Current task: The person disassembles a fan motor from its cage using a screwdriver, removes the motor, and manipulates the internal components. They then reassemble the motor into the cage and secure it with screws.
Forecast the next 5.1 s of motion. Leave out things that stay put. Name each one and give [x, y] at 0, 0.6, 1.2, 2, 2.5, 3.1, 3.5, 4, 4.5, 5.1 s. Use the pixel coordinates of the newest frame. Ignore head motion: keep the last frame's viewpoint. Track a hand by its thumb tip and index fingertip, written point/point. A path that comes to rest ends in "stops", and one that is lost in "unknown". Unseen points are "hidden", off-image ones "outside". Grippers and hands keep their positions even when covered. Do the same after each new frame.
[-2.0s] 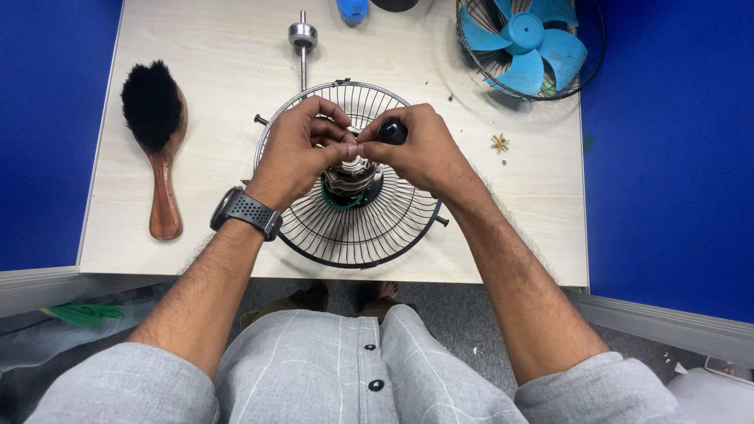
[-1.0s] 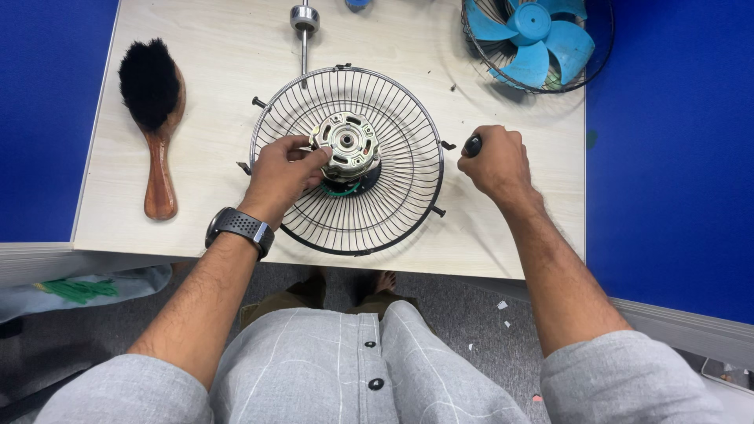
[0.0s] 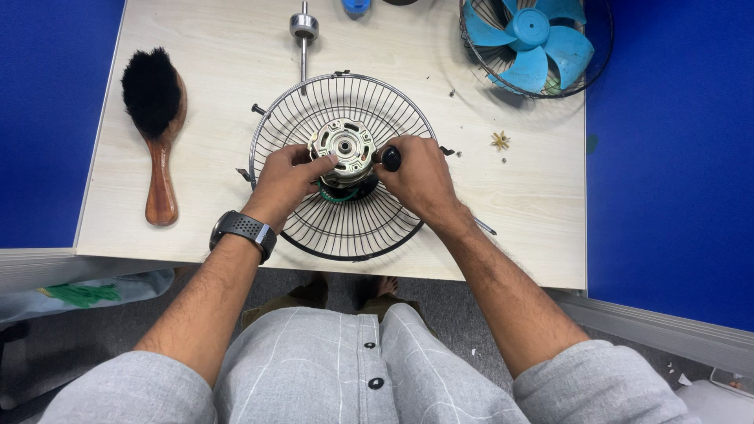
black-handled screwdriver: [394, 160] [392, 162] [420, 213] [406, 213] [404, 213] [402, 214] [402, 215] [401, 213] [402, 214] [418, 215]
left hand: [331, 158]/[322, 155] [332, 161]/[319, 155] [335, 161]/[311, 149] [366, 169]/[375, 155] [371, 166]/[371, 159] [371, 171]/[383, 159] [370, 173]/[372, 156] [373, 169]/[385, 151] [375, 170]/[377, 155] [380, 173]/[385, 155]
right hand: [380, 166]/[382, 162] [380, 166]/[382, 162] [385, 168]/[388, 161] [385, 165]/[386, 164] [382, 166]/[385, 166] [386, 169]/[388, 169] [384, 175]/[386, 169] [386, 174]/[386, 164] [386, 173]/[387, 164] [392, 178]/[396, 156]

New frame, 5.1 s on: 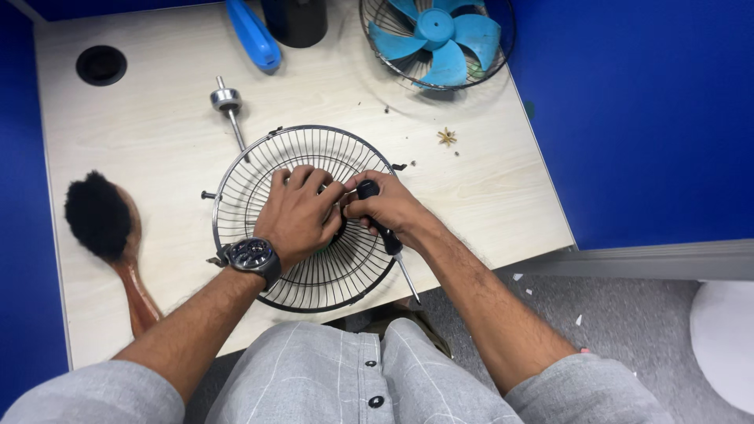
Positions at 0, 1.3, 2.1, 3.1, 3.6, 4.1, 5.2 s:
black-handled screwdriver: [388, 237] [386, 236] [384, 241] [384, 242] [385, 240] [428, 196] [393, 177]
left hand: [336, 212]/[336, 194] [350, 189]/[346, 174] [356, 189]/[344, 170] [350, 199]/[350, 177] [346, 202]/[347, 180] [281, 214]/[276, 205] [286, 212]/[299, 216]
right hand: [349, 213]/[347, 190] [357, 200]/[358, 180] [354, 202]/[354, 180] [351, 200]/[354, 181] [350, 198]/[354, 182] [376, 153]/[383, 138] [378, 197]/[381, 186]

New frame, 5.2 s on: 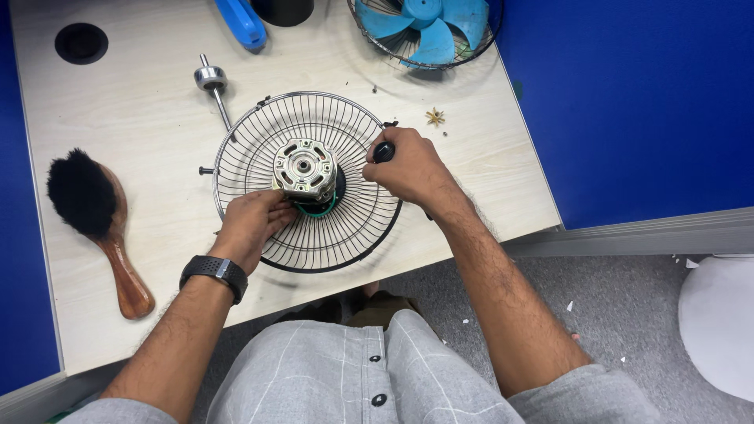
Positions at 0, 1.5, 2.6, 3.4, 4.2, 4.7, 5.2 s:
black-handled screwdriver: [386, 153] [375, 162] [335, 174] [375, 167] [358, 164] [376, 192] [388, 200]
left hand: [275, 190]/[288, 194] [228, 210]/[224, 190] [300, 190]/[296, 182] [297, 196]/[307, 198] [292, 199]/[307, 202] [288, 194]/[303, 196] [295, 191]/[306, 195]
right hand: [372, 174]/[374, 162] [362, 180]/[370, 168] [313, 189]/[317, 182] [305, 193]/[310, 180] [296, 195]/[300, 185] [310, 213]/[304, 190] [307, 210]/[310, 183]

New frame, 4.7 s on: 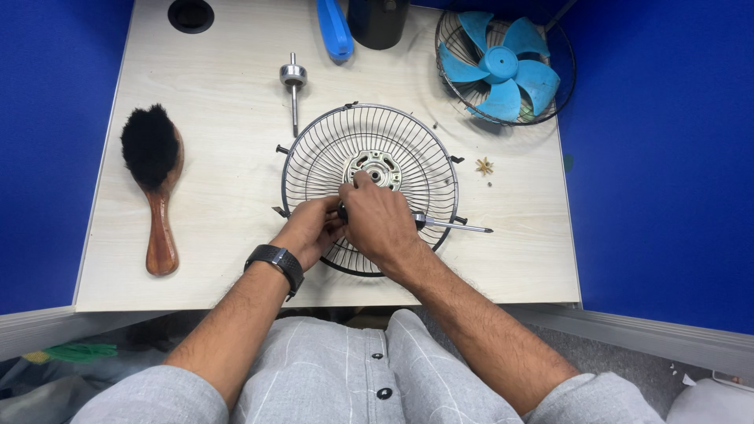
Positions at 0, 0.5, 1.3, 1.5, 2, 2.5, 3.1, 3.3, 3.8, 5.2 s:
black-handled screwdriver: [418, 219] [432, 228] [393, 150] [383, 145] [372, 151] [368, 160] [372, 161] [369, 162] [377, 160] [378, 160]
right hand: [353, 222]/[354, 200] [355, 217]/[364, 195] [385, 123]/[401, 94] [389, 123]/[398, 90] [375, 137]/[376, 96] [379, 154]/[356, 124] [363, 162]/[366, 118] [369, 160]/[362, 121] [381, 151]/[372, 113] [351, 151]/[374, 126]

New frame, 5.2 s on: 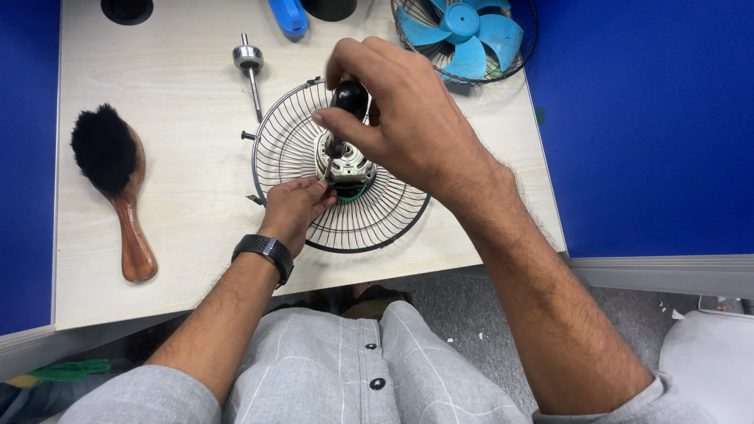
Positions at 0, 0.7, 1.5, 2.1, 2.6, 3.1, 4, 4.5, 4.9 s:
black-handled screwdriver: [343, 124] [346, 119] [431, 102] [497, 131] [489, 128] [458, 128] [404, 148] [437, 126] [384, 138]
left hand: [323, 182]/[330, 181] [326, 181]/[333, 182] [326, 183]/[333, 187] [319, 112]/[314, 108] [371, 94]/[371, 88] [370, 101]/[370, 94] [327, 200]/[302, 137] [318, 140]/[267, 119] [269, 180]/[267, 179]
right hand: [313, 117]/[334, 88] [317, 122]/[347, 94] [459, 61]/[466, 68] [503, 161]/[499, 138] [462, 157]/[469, 154] [440, 145]/[451, 140] [391, 167]/[398, 165] [412, 142]/[420, 139] [359, 157]/[365, 154]

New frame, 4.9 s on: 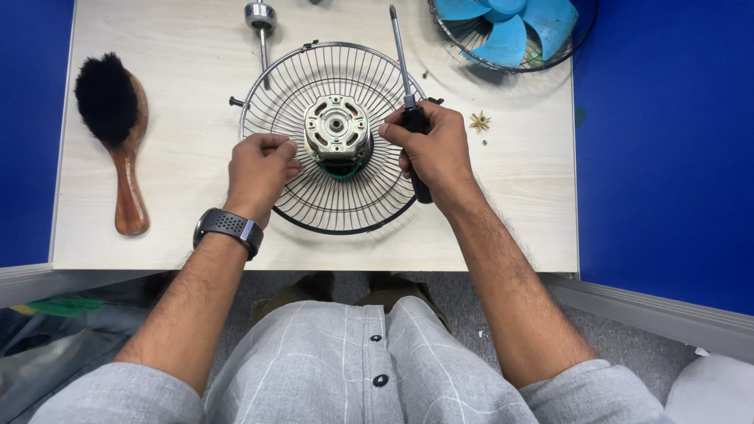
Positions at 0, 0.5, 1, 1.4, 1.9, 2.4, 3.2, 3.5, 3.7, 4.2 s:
black-handled screwdriver: [412, 115] [413, 144] [403, 147] [422, 147] [445, 139] [496, 140] [411, 153] [415, 154] [447, 136] [489, 146]
small metal nut: [484, 143] [484, 143] [484, 143] [484, 143] [484, 143] [443, 155] [383, 174] [386, 176] hidden hidden
left hand: [290, 145]/[288, 143] [330, 162]/[333, 164] [334, 157]/[340, 162] [336, 156]/[343, 163] [343, 182]/[348, 187] [358, 187]/[359, 194] [379, 169]/[389, 176] [379, 168]/[388, 174] [376, 176]/[381, 174] [365, 178]/[371, 175]
right hand: [384, 132]/[390, 129] [386, 154]/[394, 154] [386, 157]/[390, 151] [399, 156]/[402, 161] [418, 142]/[419, 146] [475, 152]/[485, 154] [390, 176]/[392, 174] [396, 173]/[396, 172] [448, 147]/[442, 147] [488, 161]/[502, 144]

